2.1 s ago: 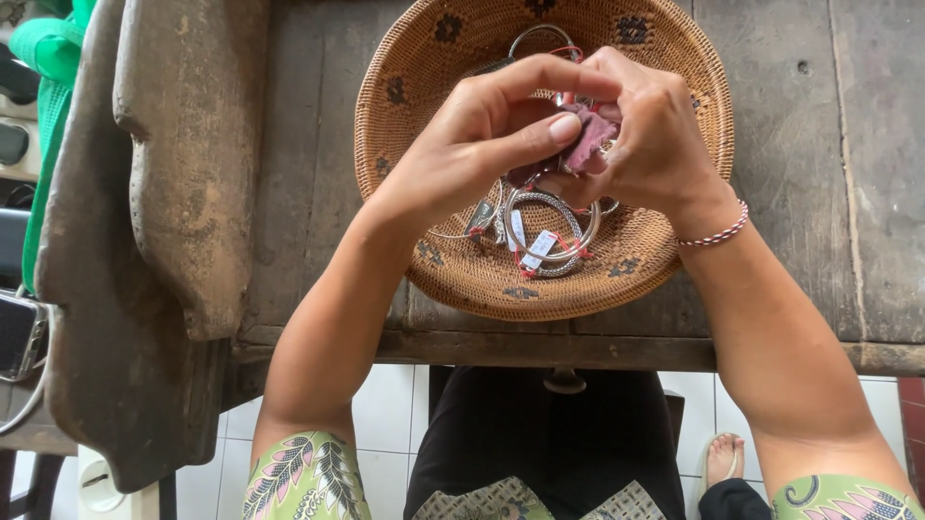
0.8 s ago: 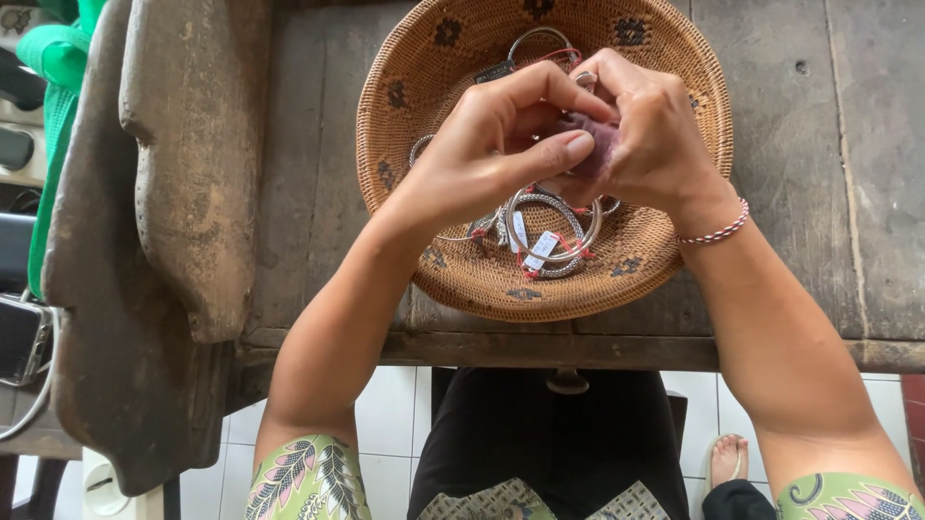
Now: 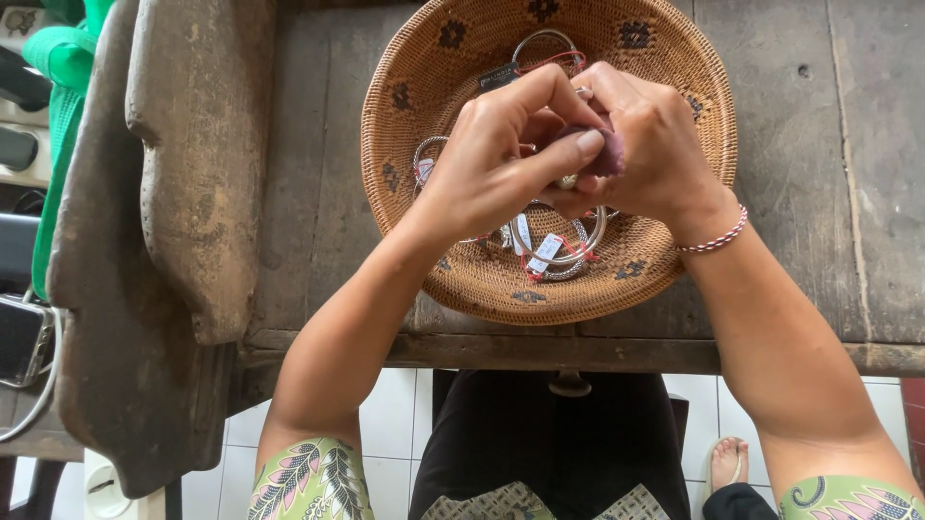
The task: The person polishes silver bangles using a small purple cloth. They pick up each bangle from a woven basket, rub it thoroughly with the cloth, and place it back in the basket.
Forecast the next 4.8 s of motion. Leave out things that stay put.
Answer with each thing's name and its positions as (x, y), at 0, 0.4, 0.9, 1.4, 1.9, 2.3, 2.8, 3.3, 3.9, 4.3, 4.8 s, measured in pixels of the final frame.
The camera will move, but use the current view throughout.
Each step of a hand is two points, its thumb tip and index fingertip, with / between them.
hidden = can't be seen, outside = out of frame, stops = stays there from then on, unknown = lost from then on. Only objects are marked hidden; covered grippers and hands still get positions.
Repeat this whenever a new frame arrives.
small purple cloth: (601, 150) (591, 128) (567, 100) (581, 92) (580, 102) (628, 114) (645, 148) (589, 137) (601, 160) (573, 131) (595, 150)
wide engraved silver bangle: (577, 137) (601, 106) (568, 147) (583, 129) (594, 116) (595, 96) (613, 90) (578, 170) (586, 100) (556, 168) (583, 94)
left hand: (599, 141)/(585, 135) (596, 146)/(584, 132) (587, 109)/(570, 97) (582, 107)/(579, 103) (625, 147)/(622, 65) (605, 138)/(622, 105) (619, 172)/(643, 157) (579, 101)/(568, 94) (606, 124)/(574, 118) (573, 85)/(543, 93) (604, 127)/(570, 111)
right hand: (546, 178)/(586, 120) (579, 173)/(586, 97) (526, 186)/(559, 63) (561, 152)/(560, 78) (539, 185)/(562, 56) (555, 178)/(578, 89) (562, 159)/(589, 78) (543, 198)/(564, 97) (568, 173)/(584, 90) (531, 212)/(553, 100) (552, 186)/(585, 82)

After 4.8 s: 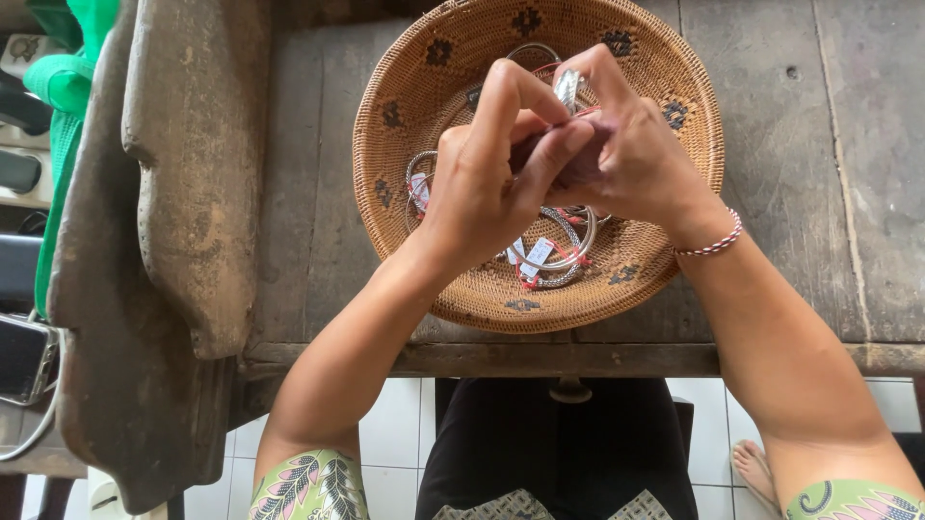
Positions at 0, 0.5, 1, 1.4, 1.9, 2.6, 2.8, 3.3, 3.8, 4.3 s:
small purple cloth: (575, 156) (544, 145) (542, 143) (534, 117) (542, 112) (574, 120) (573, 118) (562, 98) (558, 121) (552, 95)
wide engraved silver bangle: (568, 101) (549, 165) (551, 166) (563, 154) (566, 150) (575, 91) (570, 92) (554, 156) (563, 157) (566, 146)
left hand: (582, 133)/(549, 119) (553, 97)/(527, 94) (558, 99)/(518, 106) (571, 121)/(536, 117) (558, 113)/(546, 106) (580, 140)/(572, 120) (568, 135)/(562, 123) (550, 102)/(535, 96) (565, 130)/(532, 125) (562, 113)/(544, 114)
right hand: (542, 191)/(569, 89) (519, 209)/(538, 114) (516, 204)/(533, 106) (530, 196)/(547, 94) (524, 186)/(548, 89) (537, 161)/(575, 83) (537, 180)/(570, 87) (511, 195)/(544, 90) (518, 187)/(547, 106) (516, 177)/(572, 96)

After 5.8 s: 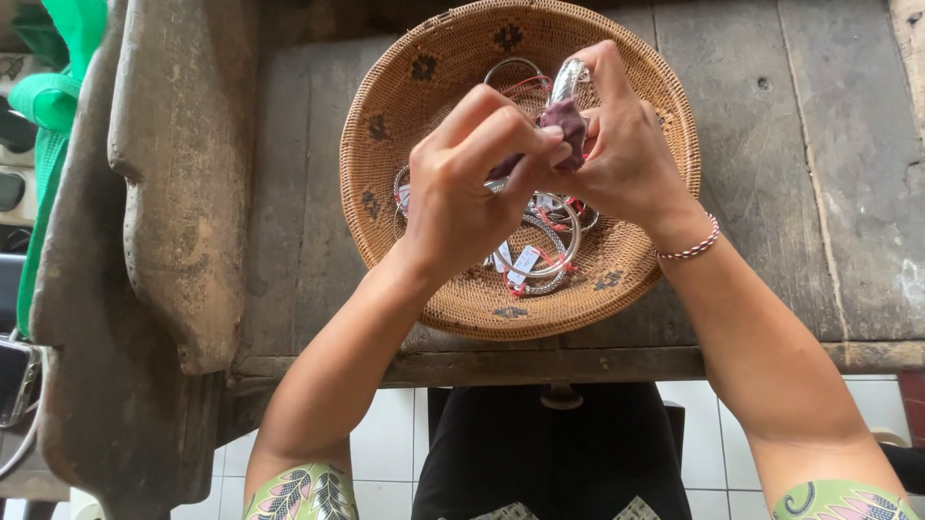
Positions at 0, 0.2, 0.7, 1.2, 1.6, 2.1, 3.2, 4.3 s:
small purple cloth: (561, 130) (536, 124) (531, 115) (541, 108) (550, 121) (538, 105) (525, 97) (522, 123)
wide engraved silver bangle: (567, 92) (546, 164) (554, 154) (535, 158) (552, 142) (536, 155) (537, 150) (552, 136)
left hand: (562, 144)/(548, 151) (540, 122)/(514, 134) (546, 126)/(517, 134) (525, 109)/(497, 123) (542, 128)/(510, 141) (527, 105)/(496, 121) (523, 109)/(503, 114) (549, 151)/(517, 108)
right hand: (515, 170)/(573, 91) (508, 194)/(531, 115) (510, 182)/(539, 100) (495, 206)/(518, 109) (515, 183)/(548, 97) (496, 201)/(518, 99) (495, 187)/(528, 103) (501, 186)/(535, 99)

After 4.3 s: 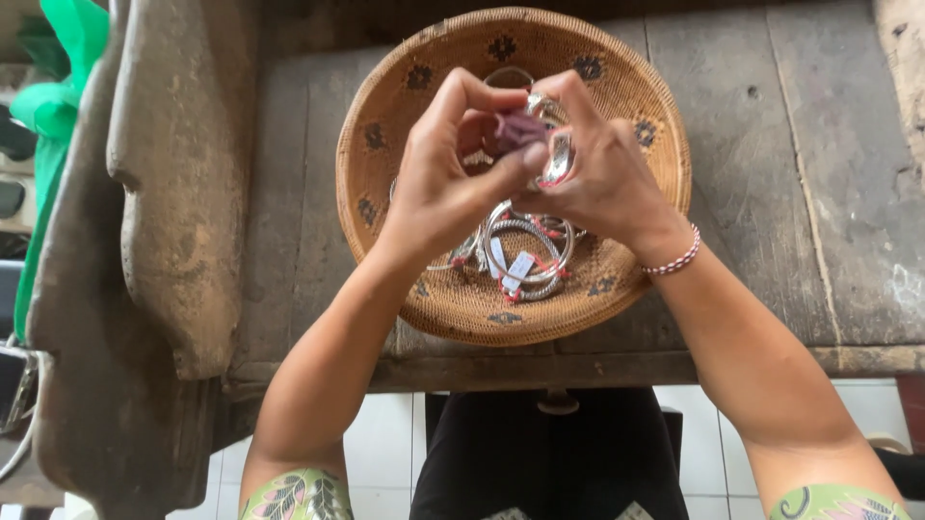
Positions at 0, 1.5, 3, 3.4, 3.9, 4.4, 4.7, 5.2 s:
left hand: (547, 159)/(515, 117) (548, 165)/(536, 100) (546, 156)/(521, 119) (549, 170)/(529, 107) (552, 176)/(535, 96) (553, 167)/(528, 105) stops

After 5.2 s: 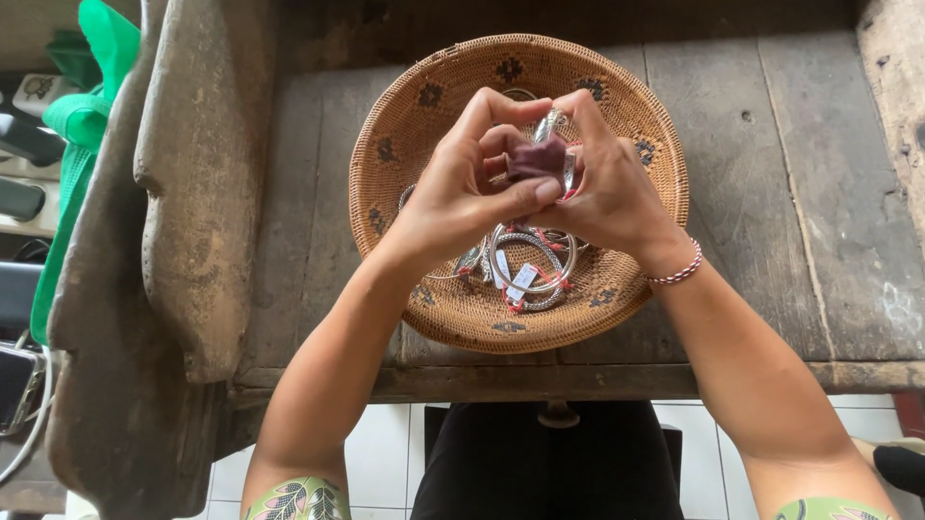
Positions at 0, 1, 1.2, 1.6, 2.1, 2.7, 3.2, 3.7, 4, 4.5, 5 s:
small purple cloth: (536, 159) (536, 168) (514, 181) (518, 163) (527, 161) (537, 159) (536, 176) (530, 170) (539, 183) (509, 171) (498, 174)
wide engraved silver bangle: (558, 153) (558, 153) (546, 174) (551, 169) (556, 167) (557, 153) (555, 161) (557, 176) (559, 161) (542, 178) (522, 185)
left hand: (560, 192)/(540, 131) (563, 193)/(531, 141) (533, 141)/(516, 149) (548, 164)/(521, 150) (552, 169)/(529, 146) (556, 188)/(544, 124) (565, 202)/(534, 144) (556, 177)/(534, 148) (565, 216)/(542, 141) (526, 136)/(522, 138) (558, 203)/(540, 181)
right hand: (508, 213)/(549, 130) (505, 209)/(539, 126) (499, 220)/(527, 137) (500, 224)/(531, 137) (502, 223)/(535, 131) (519, 220)/(539, 140) (522, 228)/(539, 143) (515, 232)/(530, 141) (523, 222)/(541, 141) (508, 243)/(521, 146) (495, 251)/(502, 149)

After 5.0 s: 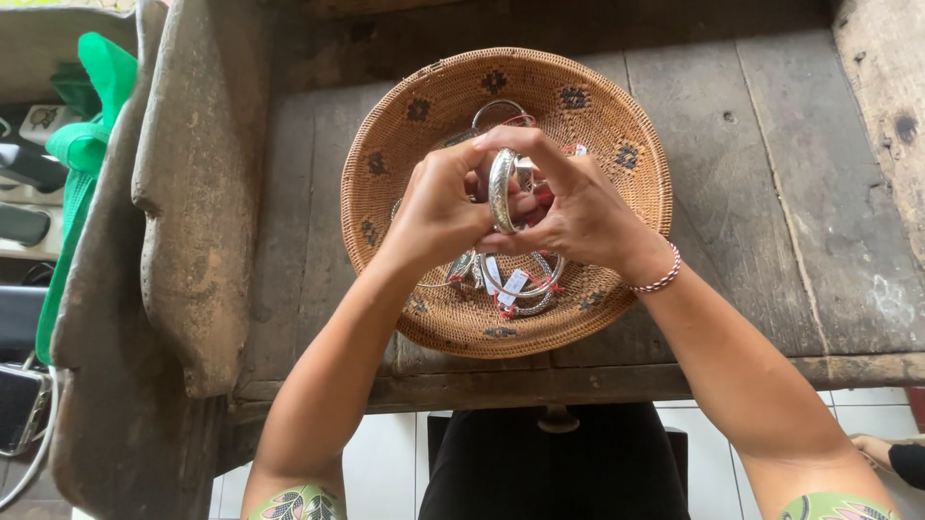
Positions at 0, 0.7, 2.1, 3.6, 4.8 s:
small purple cloth: (483, 179) (530, 177) (519, 166) (483, 130) (488, 136)
wide engraved silver bangle: (506, 189) (514, 171) (504, 181) (508, 166) (515, 157)
left hand: (542, 205)/(524, 184) (501, 179)/(508, 181) (479, 175)/(478, 170) (500, 143)/(500, 115) (526, 161)/(515, 96)
right hand: (482, 255)/(483, 154) (487, 221)/(488, 123) (490, 240)/(516, 129) (485, 205)/(512, 120) (508, 222)/(523, 116)

